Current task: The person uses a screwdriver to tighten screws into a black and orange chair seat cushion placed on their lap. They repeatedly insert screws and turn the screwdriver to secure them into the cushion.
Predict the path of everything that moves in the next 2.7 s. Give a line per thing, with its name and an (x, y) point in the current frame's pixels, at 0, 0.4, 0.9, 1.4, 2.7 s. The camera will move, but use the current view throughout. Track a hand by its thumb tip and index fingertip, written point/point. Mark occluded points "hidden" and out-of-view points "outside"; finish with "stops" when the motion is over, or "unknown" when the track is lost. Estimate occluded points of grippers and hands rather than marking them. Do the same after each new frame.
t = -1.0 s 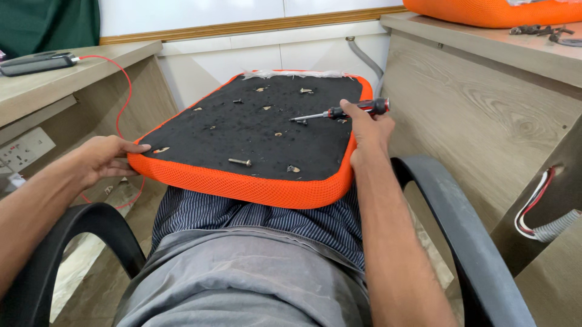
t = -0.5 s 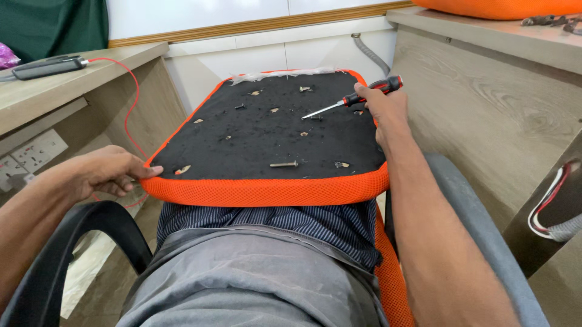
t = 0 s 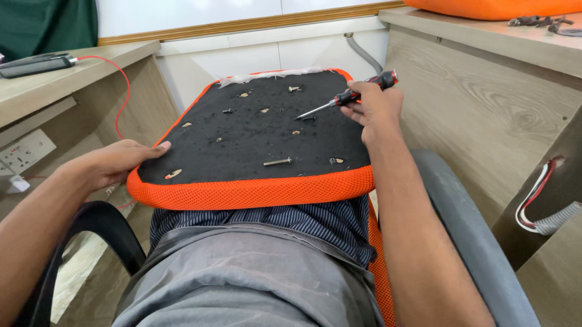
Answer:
black and orange seat cushion: (259, 134) (254, 142) (253, 148) stops
red and black screwdriver: (349, 95) (344, 99) (338, 106) (337, 107) (268, 112)
small black screw: (308, 119) (308, 119) (308, 119) hidden (187, 131)
left hand: (168, 148)/(166, 169) (156, 168)/(142, 183) (221, 158)/(211, 139) (292, 160)/(279, 135) (178, 137)/(184, 134)
right hand: (353, 84)/(360, 88) (349, 85)/(354, 89) (346, 86)/(347, 94) (344, 85)/(345, 94) (276, 99)/(278, 102)

